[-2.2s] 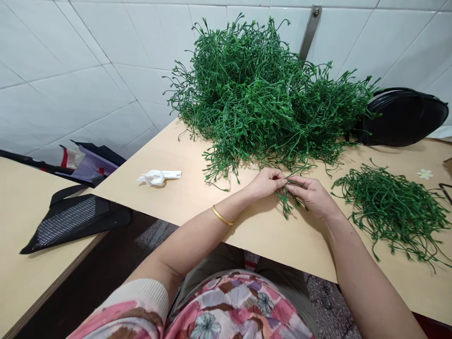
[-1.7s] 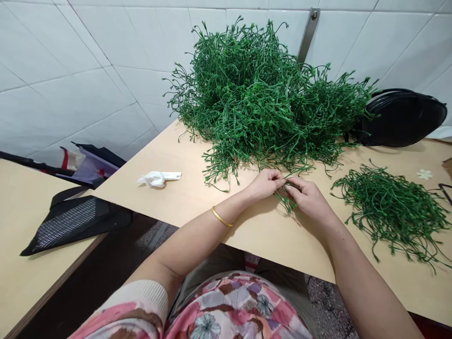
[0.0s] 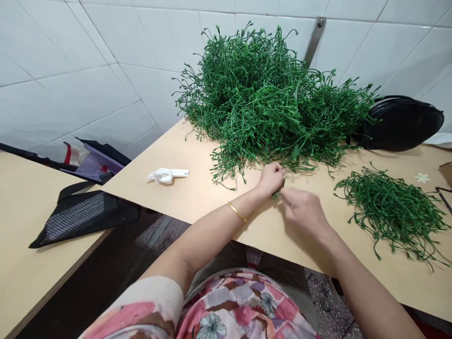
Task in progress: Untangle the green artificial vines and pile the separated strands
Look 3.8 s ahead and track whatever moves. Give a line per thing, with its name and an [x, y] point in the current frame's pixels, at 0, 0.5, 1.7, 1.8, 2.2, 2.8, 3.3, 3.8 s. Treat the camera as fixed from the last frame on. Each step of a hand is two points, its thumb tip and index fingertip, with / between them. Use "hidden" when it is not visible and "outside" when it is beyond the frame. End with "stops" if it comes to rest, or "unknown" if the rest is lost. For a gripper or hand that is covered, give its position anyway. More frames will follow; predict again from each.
green artificial vine sprig: [279, 190] [295, 193] [291, 190] [290, 190] [289, 186] [292, 188] [295, 212] [381, 190]
left hand: [285, 172]/[283, 175] [292, 177]/[288, 179] [294, 181]/[288, 186] [292, 179]/[286, 185] [290, 172]/[286, 179] [296, 178]/[291, 182] [289, 176]/[284, 182] [302, 194]/[298, 201]
right hand: [284, 199]/[282, 203] [298, 184]/[300, 190] [292, 190]/[289, 195] [293, 190]/[289, 194] [295, 202]/[290, 207] [290, 189]/[288, 189] [292, 207]/[292, 216] [369, 182]/[371, 178]

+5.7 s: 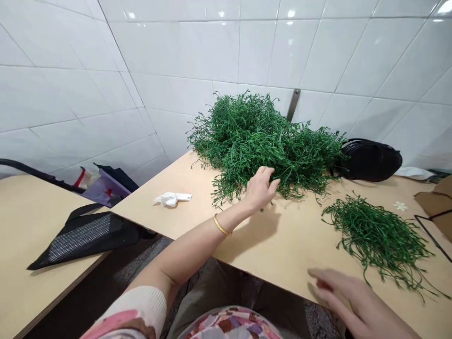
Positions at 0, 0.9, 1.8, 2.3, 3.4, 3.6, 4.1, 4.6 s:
green artificial vine sprig: hidden hidden [285, 206] [309, 216] stops
green artificial vine sprig: hidden hidden hidden hidden [268, 223] [265, 217] [266, 234] [264, 238]
small pile of green vine strands: [376, 236] [376, 236] [376, 236] [376, 236] [376, 236] [376, 236] [376, 236] [387, 225]
left hand: [278, 180]/[276, 173] [279, 199]/[278, 201] [257, 169]/[265, 163] [255, 191]/[263, 181] [252, 175]/[255, 170] [252, 180]/[254, 177] [299, 221]/[294, 213] [277, 234]/[274, 228]
right hand: [320, 291]/[309, 277] [277, 189]/[275, 194] [294, 221]/[291, 226] [318, 213]/[312, 208] [296, 231]/[295, 237] [289, 220]/[286, 225] [320, 225]/[312, 215] [361, 220]/[363, 212]

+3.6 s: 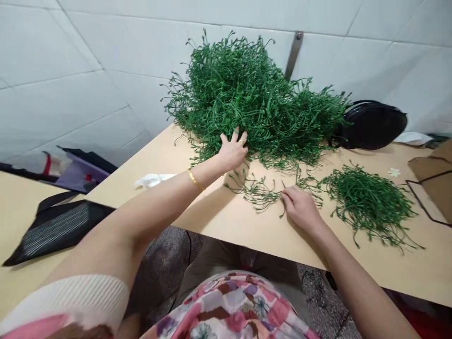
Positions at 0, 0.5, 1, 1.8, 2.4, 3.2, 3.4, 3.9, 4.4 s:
green artificial vine sprig: [309, 186] [309, 186] [309, 186] [309, 186] [303, 176] [284, 164] [280, 163] [300, 178] [295, 178]
green artificial vine sprig: [258, 192] [260, 210] [258, 213] [275, 178] [274, 169] hidden hidden hidden hidden
small pile of green vine strands: [369, 201] [369, 201] [378, 191] [373, 187] stops
left hand: [243, 154]/[246, 151] [295, 195]/[289, 187] [271, 208]/[267, 202] [273, 158]/[266, 163] [267, 153]/[266, 154] [271, 150]/[268, 156] [273, 152]/[270, 159] [284, 160]/[282, 163] [290, 177]/[281, 177]
right hand: [283, 194]/[280, 198] [315, 197]/[307, 187] [353, 188]/[355, 181] [312, 172]/[308, 172] [289, 168]/[287, 172] [287, 171]/[288, 177] [287, 172]/[283, 175] [299, 167]/[297, 171] [292, 168]/[289, 173]

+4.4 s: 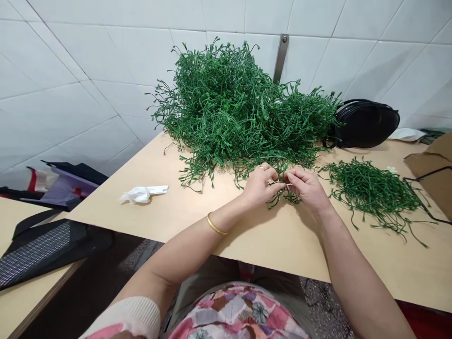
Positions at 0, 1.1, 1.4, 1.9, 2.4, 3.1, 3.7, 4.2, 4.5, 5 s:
green artificial vine sprig: [287, 190] [280, 191] [270, 194] [266, 187] [277, 188] [272, 189] [273, 189] [269, 191] [272, 185] [269, 191]
left hand: [285, 183]/[275, 184] [285, 178]/[275, 190] [277, 180]/[274, 182] [271, 171]/[268, 175] [277, 184]/[283, 185] [274, 182]/[274, 185] [272, 181]/[273, 187] [271, 182]/[271, 187] [273, 180]/[275, 179] [269, 181]/[273, 184]
right hand: [286, 174]/[284, 179] [286, 182]/[283, 184] [282, 189]/[280, 186] [272, 192]/[275, 188] [283, 188]/[277, 188] [282, 184]/[276, 185] [290, 176]/[286, 179] [279, 187]/[272, 179] [283, 185]/[274, 183] [273, 199]/[268, 181]

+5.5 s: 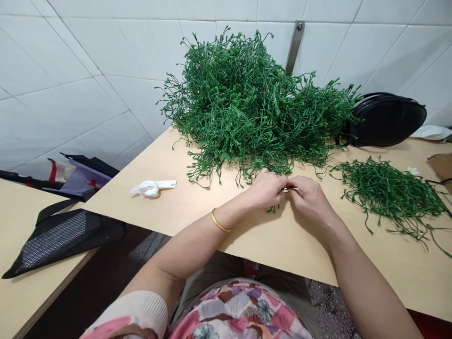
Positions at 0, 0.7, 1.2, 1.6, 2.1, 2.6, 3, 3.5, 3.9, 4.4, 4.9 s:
green artificial vine sprig: [278, 200] [282, 188] [287, 186] [287, 189] [285, 188] [288, 192] [297, 192] [315, 186] hidden hidden hidden
green artificial vine sprig: hidden hidden hidden hidden hidden hidden hidden [285, 186] [287, 187] [291, 178] [290, 188]
left hand: [280, 191]/[283, 191] [283, 186]/[285, 191] [284, 182]/[284, 186] [288, 182]/[288, 189] [285, 181]/[286, 186] [287, 182]/[287, 189] [286, 170]/[282, 182] [280, 173]/[286, 177] [273, 181]/[285, 178] [284, 175]/[282, 178] [288, 178]/[286, 181]
right hand: [292, 189]/[281, 190] [289, 187]/[289, 194] [303, 181]/[301, 179] [289, 183]/[284, 180] [287, 184]/[285, 187] [289, 187]/[292, 198] [290, 185]/[289, 195] [304, 174]/[301, 182] [335, 167]/[337, 158] [294, 177]/[294, 176] [299, 177]/[298, 181]

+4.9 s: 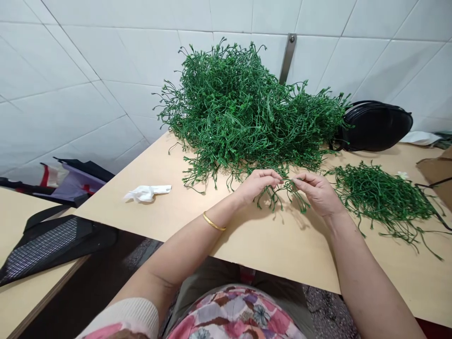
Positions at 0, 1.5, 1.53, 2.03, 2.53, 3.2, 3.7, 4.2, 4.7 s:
green artificial vine sprig: [284, 193] [274, 197] [274, 197] [273, 196] [277, 197] [277, 196] [274, 202] [269, 195] [270, 199]
left hand: [282, 183]/[280, 186] [275, 189]/[275, 191] [275, 188]/[274, 191] [276, 183]/[273, 187] [276, 188]/[275, 194] [276, 189]/[278, 192] [283, 188]/[279, 194] [283, 180]/[270, 185] [280, 184]/[274, 188]
right hand: [292, 182]/[292, 186] [281, 192]/[281, 183] [281, 191]/[281, 182] [276, 188]/[278, 190] unknown

